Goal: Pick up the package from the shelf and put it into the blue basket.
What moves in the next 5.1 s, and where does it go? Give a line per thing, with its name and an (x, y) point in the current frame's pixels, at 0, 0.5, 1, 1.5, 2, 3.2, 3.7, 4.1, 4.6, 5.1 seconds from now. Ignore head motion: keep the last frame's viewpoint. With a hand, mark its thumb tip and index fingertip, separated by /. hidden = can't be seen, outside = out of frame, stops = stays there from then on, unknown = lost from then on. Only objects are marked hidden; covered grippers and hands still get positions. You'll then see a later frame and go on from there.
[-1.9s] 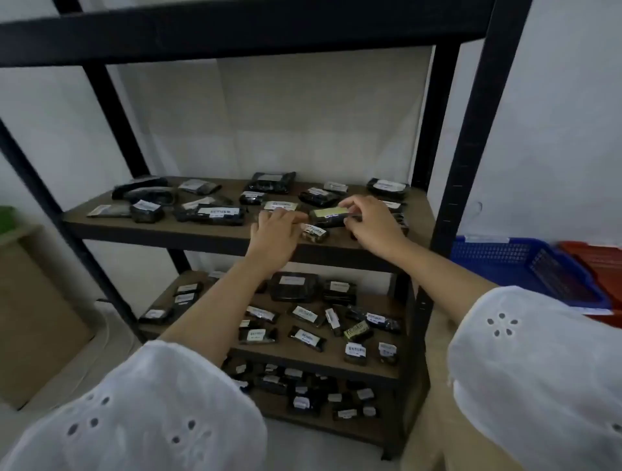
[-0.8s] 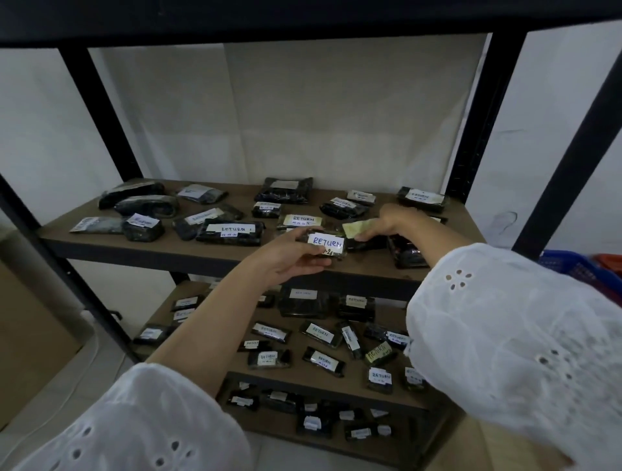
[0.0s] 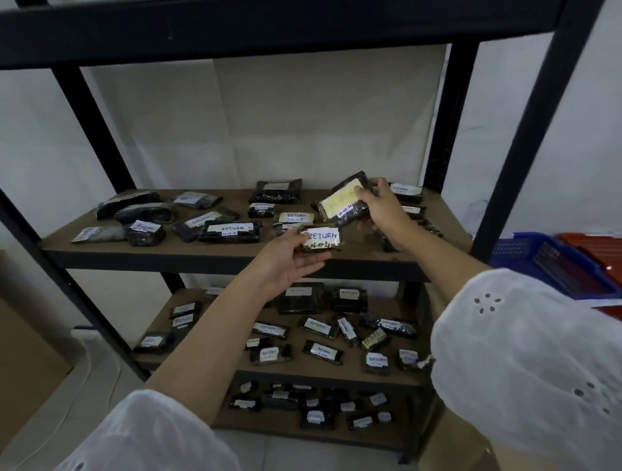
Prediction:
tiny package with white RETURN label: (322, 238) (517, 312) (617, 300) (523, 257) (488, 258) (500, 253) (486, 260) stops
black package with yellow label: (343, 201) (550, 262) (612, 262) (527, 242) (464, 262) stops
left hand: (309, 237)/(315, 230) (500, 310)/(510, 311) (609, 302)/(604, 294) (518, 257)/(516, 256) (480, 258)/(481, 257) (467, 254)/(452, 244) (460, 261)/(445, 250) (489, 259)/(471, 237) (564, 288)/(555, 252) (484, 303)/(472, 259)
right hand: (356, 188)/(359, 185) (566, 242)/(551, 253) outside/(598, 258) (542, 234)/(525, 243) (475, 254)/(463, 263) (507, 254)/(505, 254) (495, 259)/(489, 260) (519, 239)/(518, 239) (582, 265)/(577, 245) (521, 283)/(515, 248)

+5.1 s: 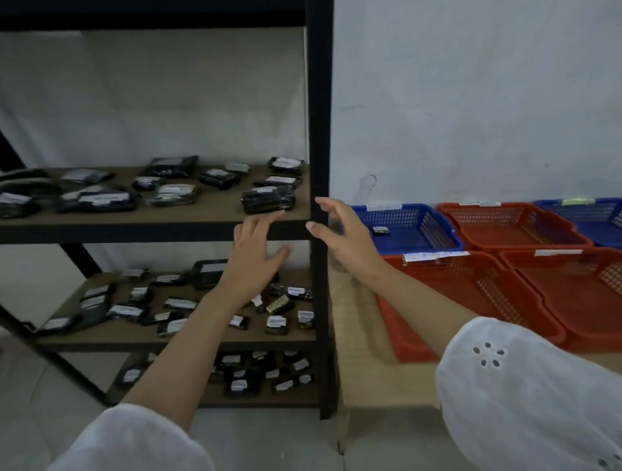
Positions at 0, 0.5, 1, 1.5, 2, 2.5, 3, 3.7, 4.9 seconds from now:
thick glossy black RETURN package: (268, 200) (272, 199) (257, 194) (232, 198) (237, 200) (235, 214) (342, 272) (413, 228) (391, 228)
flat black RETURN package: (278, 182) (278, 182) (278, 182) (278, 182) (265, 183) (256, 189) (344, 230) (426, 215) (404, 231)
left hand: (291, 244)/(283, 209) (259, 192)/(239, 199) (244, 190)/(227, 176) (217, 194)/(208, 179) (223, 197)/(214, 181) (219, 214)/(211, 191) (322, 279)/(312, 252) (403, 232)/(392, 216) (384, 233)/(373, 224)
right hand: (307, 223)/(313, 198) (273, 187)/(283, 173) (270, 171)/(271, 162) (273, 180)/(304, 168) (264, 186)/(293, 178) (271, 178)/(270, 170) (370, 207)/(362, 208) (450, 203)/(446, 204) (413, 228)/(414, 228)

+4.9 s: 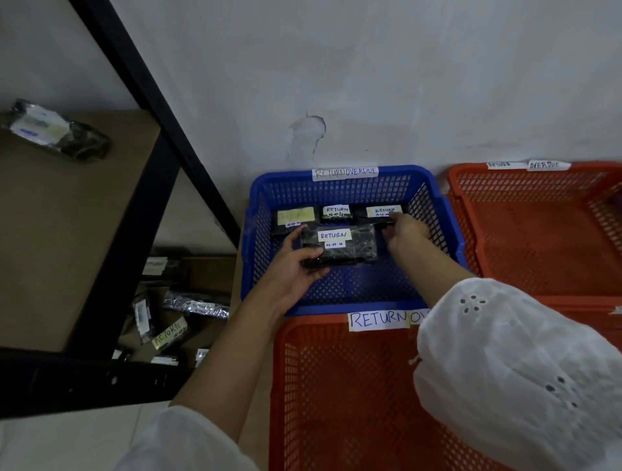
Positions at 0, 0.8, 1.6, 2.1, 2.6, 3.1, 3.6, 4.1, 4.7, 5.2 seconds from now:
thick glossy black RETURN package: (338, 245) (301, 249) stops
dark olive wrapped RETURN package: (56, 130) (56, 130) (56, 130) (56, 130) (56, 130) (56, 130) (56, 130) (43, 127) outside outside
left hand: (323, 254)/(310, 225) (254, 257)/(239, 223) (289, 281)/(273, 234) outside unknown
right hand: (392, 218)/(394, 215) (311, 242)/(329, 245) (323, 233)/(341, 225) outside/(265, 442) unknown

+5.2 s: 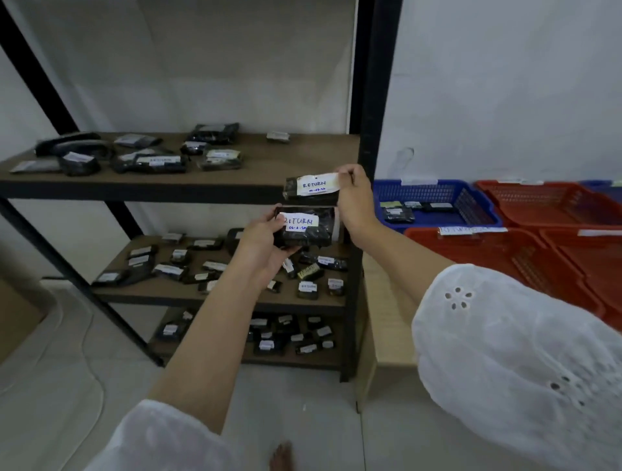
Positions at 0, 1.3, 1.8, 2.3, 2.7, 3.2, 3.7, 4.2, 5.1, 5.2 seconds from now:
short black RETURN package: (306, 226) (405, 216) (404, 219) (410, 210) (423, 203) (446, 211) (452, 216) stops
dark olive wrapped RETURN package: (315, 186) (407, 211) (397, 226) (406, 222) (416, 218) (416, 218) (416, 218) (410, 219) (402, 219) (402, 221)
left hand: (284, 221)/(291, 207) (395, 209)/(393, 205) (394, 214)/(391, 211) (399, 208)/(395, 205) (411, 200)/(404, 197) (382, 207)/(371, 199) (380, 210)/(369, 200) (381, 210)/(374, 192) (382, 212)/(371, 196) (382, 214)/(371, 197)
right hand: (342, 173)/(334, 175) (420, 206)/(418, 209) (410, 221)/(407, 224) (411, 210)/(410, 218) (427, 199)/(426, 203) (447, 208)/(449, 213) (466, 212)/(472, 206) (412, 231)/(411, 232) (403, 222)/(412, 224) (402, 222)/(412, 227)

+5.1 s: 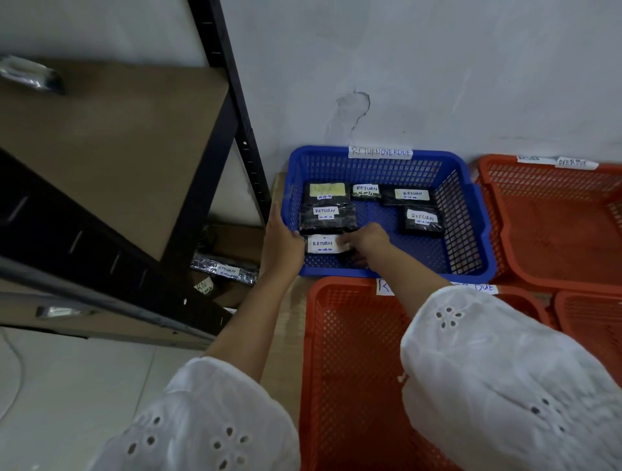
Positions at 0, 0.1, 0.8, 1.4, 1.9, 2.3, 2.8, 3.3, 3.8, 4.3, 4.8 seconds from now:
left hand: (292, 229)/(277, 194) (292, 232)/(277, 197) (330, 253)/(315, 205) outside/(120, 465) outside outside outside outside outside outside outside
right hand: (334, 238)/(348, 244) (332, 239)/(348, 245) (360, 228)/(378, 218) outside/(218, 446) outside outside outside outside outside outside outside

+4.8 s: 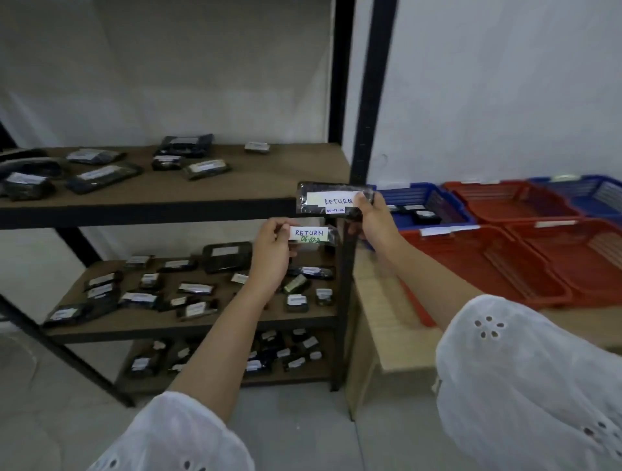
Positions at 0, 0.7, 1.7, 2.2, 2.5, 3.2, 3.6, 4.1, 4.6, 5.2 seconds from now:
small shiny package with green writing: (312, 235) (423, 205) (420, 215) (417, 214) (405, 211) (384, 238) (382, 241) hidden hidden hidden
long black RETURN package: (334, 200) (447, 197) (429, 224) stops
left hand: (283, 223)/(297, 223) (402, 197)/(414, 196) (405, 209)/(411, 210) (401, 207)/(408, 208) (391, 205)/(397, 205) (363, 222)/(352, 217) (365, 223)/(352, 214) (393, 204)/(380, 188) (423, 217)/(413, 191) (334, 226)/(315, 184)
right hand: (358, 194)/(355, 200) (467, 194)/(461, 197) (442, 218)/(444, 215) (434, 212)/(434, 203) (406, 204)/(406, 206) (385, 237)/(398, 230) (386, 233)/(394, 229) (417, 198)/(423, 191) (432, 201)/(437, 189) (329, 207)/(334, 184)

